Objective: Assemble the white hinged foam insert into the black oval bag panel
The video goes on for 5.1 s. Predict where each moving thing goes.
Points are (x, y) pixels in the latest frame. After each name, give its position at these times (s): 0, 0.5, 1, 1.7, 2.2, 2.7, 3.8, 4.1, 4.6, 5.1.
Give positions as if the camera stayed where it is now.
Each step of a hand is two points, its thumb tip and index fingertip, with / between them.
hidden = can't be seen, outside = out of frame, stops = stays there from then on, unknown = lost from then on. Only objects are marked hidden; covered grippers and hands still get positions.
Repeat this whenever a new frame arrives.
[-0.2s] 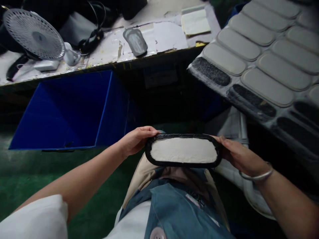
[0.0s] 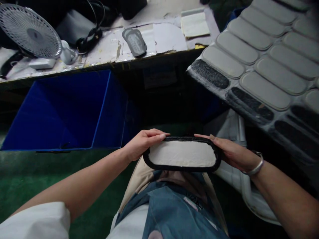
black bag with white foam base: (182, 154) (180, 154) (177, 153) (178, 155) (187, 156) (182, 159) (165, 154) (167, 155) (165, 154) (177, 153)
left hand: (164, 134)/(167, 136) (174, 173)/(176, 135) (174, 172)/(177, 137) (175, 174)/(175, 137) (169, 166)/(181, 138) (182, 170)/(198, 141) (152, 176)/(156, 141) (139, 164)/(145, 137) (147, 157)/(146, 140) (152, 140)/(151, 138)
right hand: (210, 136)/(196, 136) (188, 169)/(182, 133) (183, 175)/(176, 133) (188, 180)/(181, 143) (200, 184)/(193, 136) (191, 184)/(193, 128) (171, 166)/(157, 139) (170, 172)/(159, 137) (169, 170)/(159, 139) (221, 137)/(203, 135)

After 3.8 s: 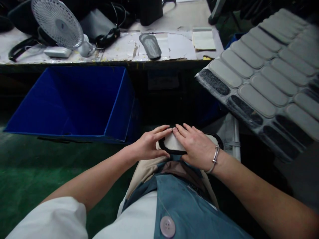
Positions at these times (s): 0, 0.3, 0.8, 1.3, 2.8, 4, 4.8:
black bag with white foam base: (180, 142) (182, 142) (181, 142) (189, 143) stops
left hand: (169, 158)/(175, 129) (162, 146)/(164, 127) (166, 143)/(163, 130) (170, 129)/(168, 128) (174, 152)/(169, 126) (173, 127)/(173, 128) (184, 159)/(191, 128)
right hand: (184, 154)/(173, 130) (182, 158)/(175, 128) (182, 156)/(174, 130) (226, 132)/(209, 132) (218, 153)/(220, 135) (213, 130)/(202, 132) (196, 156)/(194, 128)

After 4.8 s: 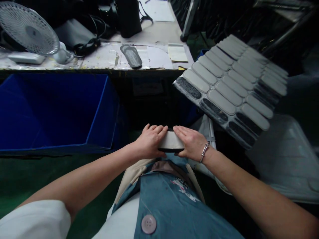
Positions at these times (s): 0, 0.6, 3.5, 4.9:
black bag with white foam base: (170, 141) (171, 142) (169, 131) (168, 132)
black oval panel: hidden hidden (118, 4) (176, 145)
left hand: (166, 156)/(170, 128) (147, 148)/(143, 131) (103, 5)/(107, 9) (155, 149)/(155, 147)
right hand: (177, 152)/(173, 128) (194, 146)/(195, 134) (185, 121)/(178, 122) (203, 145)/(202, 147)

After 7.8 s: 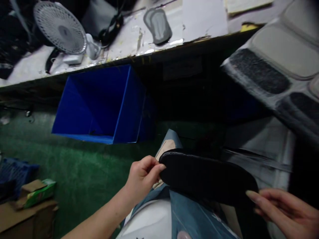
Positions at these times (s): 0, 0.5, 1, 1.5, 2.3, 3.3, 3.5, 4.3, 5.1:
black oval panel: (208, 179) (204, 180) (200, 177) (201, 174) (198, 176) (199, 176) (204, 179) (201, 179) (200, 180)
left hand: (164, 164)/(159, 171) (162, 170)/(159, 178) (161, 170)/(157, 178) (162, 169)/(159, 174) (163, 170)/(158, 173) (163, 170)/(159, 153) (159, 166)/(162, 153) (168, 155)/(169, 153) (168, 156)/(168, 153)

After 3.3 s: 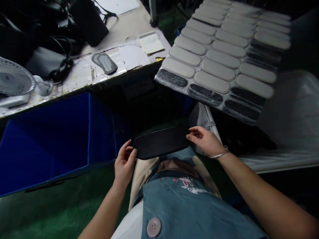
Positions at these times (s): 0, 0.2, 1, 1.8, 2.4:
black oval panel: (161, 143) (162, 141) (160, 142) (160, 142) (154, 145)
left hand: (137, 150)/(132, 143) (133, 148)/(134, 142) (137, 139)/(138, 139) (136, 139)/(137, 139) (143, 149)/(134, 129)
right hand: (187, 136)/(189, 131) (183, 142)/(184, 119) (176, 152)/(173, 120) (174, 151)/(166, 118) (170, 151)/(154, 125)

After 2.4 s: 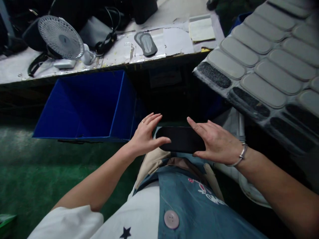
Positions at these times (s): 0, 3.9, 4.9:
black bag with white foam base: hidden (274, 183) (217, 200)
black oval panel: (182, 140) (309, 230) (233, 238)
left hand: (171, 140)/(165, 117) (255, 198)/(232, 164) (200, 232)/(207, 206)
right hand: (195, 152)/(188, 119) outside (295, 225)/(264, 194)

